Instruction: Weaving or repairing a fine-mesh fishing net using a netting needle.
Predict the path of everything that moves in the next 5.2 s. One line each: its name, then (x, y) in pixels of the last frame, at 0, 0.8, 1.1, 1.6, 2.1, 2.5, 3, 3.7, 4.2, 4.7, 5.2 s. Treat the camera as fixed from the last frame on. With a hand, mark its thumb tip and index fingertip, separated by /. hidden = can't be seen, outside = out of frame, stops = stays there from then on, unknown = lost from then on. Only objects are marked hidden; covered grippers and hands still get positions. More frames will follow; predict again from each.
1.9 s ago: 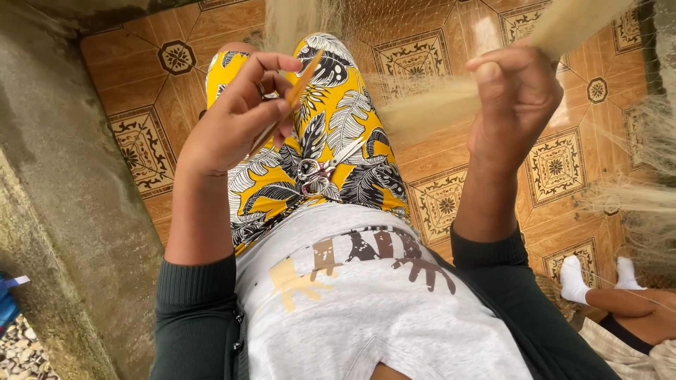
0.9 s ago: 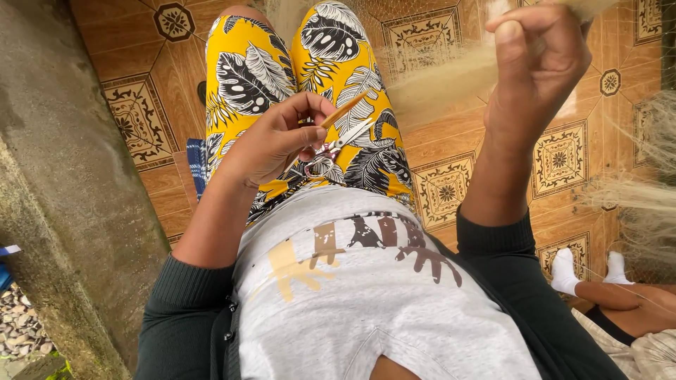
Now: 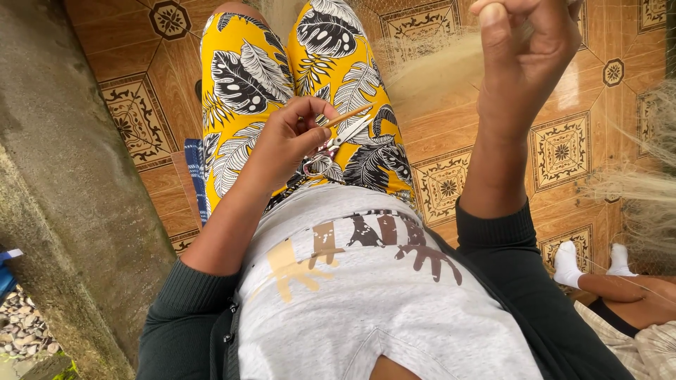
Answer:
orange netting needle: (325, 126) (293, 99) (281, 85) (398, 56) (439, 53) (481, 62) (530, 237) (321, 188) (297, 62) (368, 58) (370, 64)
cream fine-mesh fishing net: (454, 65) (463, 65) (460, 64) outside outside outside outside outside outside outside outside
left hand: (330, 130)/(336, 118) (294, 100)/(297, 76) (282, 92)/(279, 69) (369, 64)/(393, 41) (406, 58)/(433, 39) (471, 71)/(496, 70) (545, 260)/(544, 263) (337, 139)/(305, 129) (300, 40)/(336, 1) (355, 63)/(363, 49) (365, 68)/(374, 54)
right hand: (493, 1)/(482, 15) (509, 7)/(497, 21) (498, 16)/(484, 23) (472, 44)/(462, 47) (451, 58)/(449, 55) (440, 61)/(438, 57) (461, 43)/(442, 46) (462, 50)/(446, 57) (463, 50)/(446, 57) (451, 53)/(437, 57) (454, 56)/(438, 60)

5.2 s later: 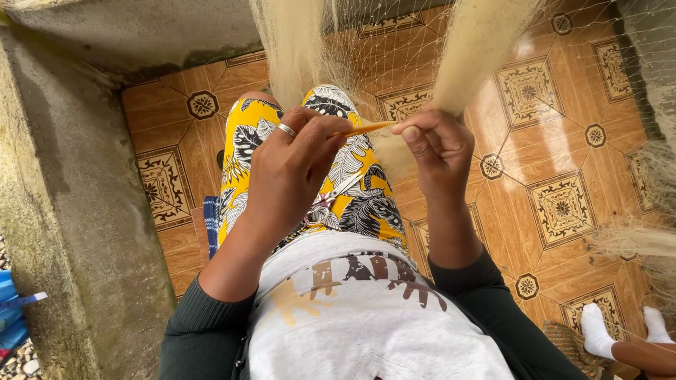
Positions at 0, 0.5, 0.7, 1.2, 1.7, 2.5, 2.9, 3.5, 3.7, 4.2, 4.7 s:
orange netting needle: (344, 134) (355, 142) (355, 142) (381, 150) (416, 221) (316, 149) (346, 140) (362, 148) (363, 150) (364, 175) (353, 177)
cream fine-mesh fishing net: (473, 57) (471, 62) (470, 61) (467, 64) (470, 58) (460, 51) (460, 56) (446, 63) (446, 66) (447, 70) (448, 74)
left hand: (341, 137)/(347, 127) (351, 144)/(357, 134) (351, 144)/(355, 133) (378, 155)/(383, 135) (409, 222)/(436, 226) (356, 137)/(363, 141) (372, 129)/(388, 121) (364, 136)/(364, 131) (375, 135)/(368, 132) (375, 156)/(379, 145) (367, 152)/(370, 144)
right hand: (407, 127)/(399, 130) (402, 132)/(396, 132) (400, 134)/(398, 133) (396, 142)/(393, 140) (401, 119)/(392, 126) (390, 117)/(382, 121) (393, 125)/(391, 127) (390, 140)/(380, 130) (383, 141)/(380, 132) (385, 140)/(380, 135) (376, 141)/(375, 140)

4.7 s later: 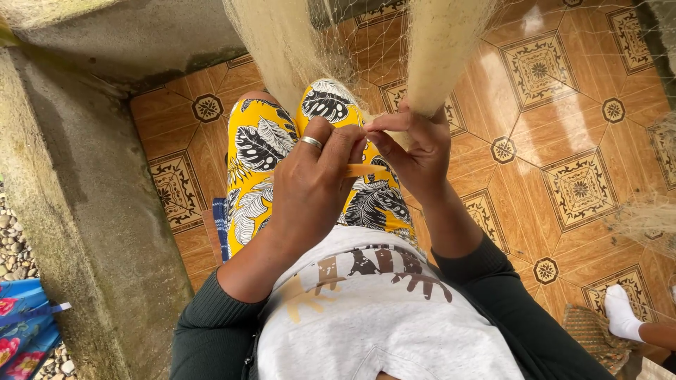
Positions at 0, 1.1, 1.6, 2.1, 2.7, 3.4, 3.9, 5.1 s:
orange netting needle: (349, 170) (337, 172) (336, 176) (356, 190) (343, 184) (348, 163) (354, 174) (359, 190)
cream fine-mesh fishing net: (440, 57) (447, 65) (453, 72) (461, 73) (461, 75) (471, 72) (486, 77) (481, 76)
left hand: (362, 144)/(363, 135) (355, 147)/(355, 144) (367, 149)/(368, 145) (379, 155)/(377, 153) (370, 156)/(370, 152) (378, 134)/(378, 131) (386, 148)/(386, 140) (387, 157)/(392, 150)
right hand: (371, 131)/(370, 131) (372, 142)/(369, 140) (379, 145)/(370, 144) (385, 147)/(380, 142) (390, 150)/(374, 142) (396, 148)/(388, 136) (405, 149)/(402, 138) (401, 159)/(403, 153)

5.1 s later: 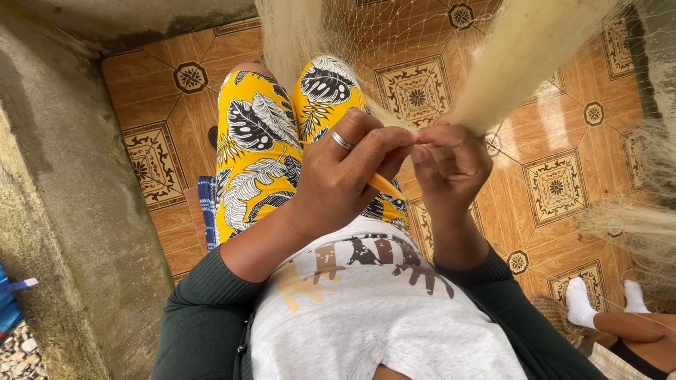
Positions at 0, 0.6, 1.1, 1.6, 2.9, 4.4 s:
orange netting needle: (372, 179) (376, 151) (373, 203) (352, 207) (369, 146) (321, 89)
left hand: (404, 146)/(411, 139) (399, 107)/(404, 117) (399, 163)/(415, 176) (385, 178)/(392, 176) (400, 123)/(399, 123) (354, 77)/(350, 87)
right hand: (415, 148)/(415, 142) (404, 148)/(411, 148) (407, 147)/(408, 149) (422, 154)/(406, 153) (417, 154)/(413, 155) (444, 92)/(436, 81)

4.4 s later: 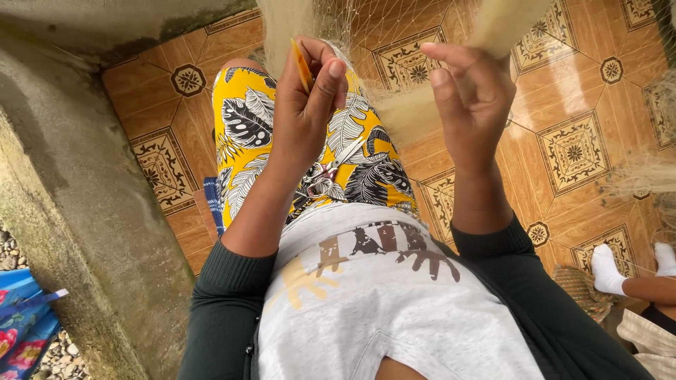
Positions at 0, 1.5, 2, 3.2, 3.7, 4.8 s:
orange netting needle: (306, 80) (290, 124) (316, 128) (342, 177) (318, 190) (314, 163)
cream fine-mesh fishing net: (505, 25) outside (494, 25) (509, 22) (510, 32) (511, 38)
left hand: (339, 63)/(337, 74) (327, 105)/(325, 119) (335, 91)/(347, 69) (378, 162)/(387, 169) (347, 170)/(357, 182) (354, 135)/(372, 157)
right hand: (437, 68)/(428, 57) (381, 96)/(369, 77) (413, 134)/(407, 113) (405, 144)/(405, 125) (411, 144)/(409, 129) (415, 153)/(410, 145)

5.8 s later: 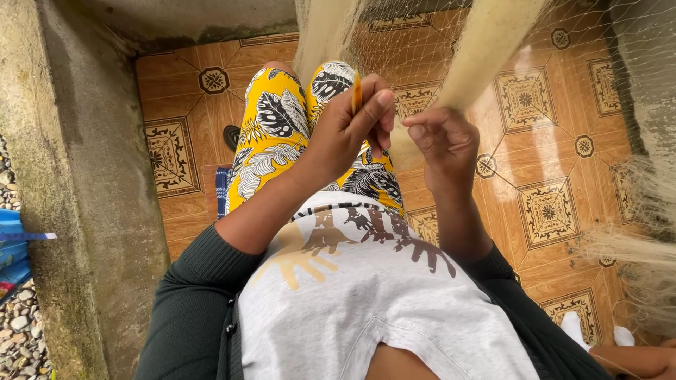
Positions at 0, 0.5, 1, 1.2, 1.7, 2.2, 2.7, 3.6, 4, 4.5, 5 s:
orange netting needle: (356, 111) (360, 123) (372, 148) (347, 136) (316, 156) (320, 169) (322, 166) (323, 162) (322, 162) (322, 160) (311, 129)
cream fine-mesh fishing net: (482, 55) (484, 57) (479, 53) (484, 29) outside outside outside outside outside outside outside
left hand: (388, 94)/(388, 123) (388, 116)/(391, 140) (400, 137)/(394, 154) (382, 122)/(387, 145) (313, 114)/(331, 123) (329, 134)/(336, 138) (330, 133)/(336, 137) (333, 126)/(338, 131) (333, 127)/(339, 131) (334, 126)/(339, 130) (308, 87)/(331, 100)
right hand: (411, 126)/(409, 123) (409, 140)/(407, 137) (410, 144)/(409, 145) (407, 144)/(407, 144) (391, 131)/(390, 128) (375, 131)/(372, 128) (374, 139)/(371, 138) (375, 135)/(372, 136) (373, 135)/(370, 135) (375, 136)/(371, 135) (379, 129)/(375, 127)

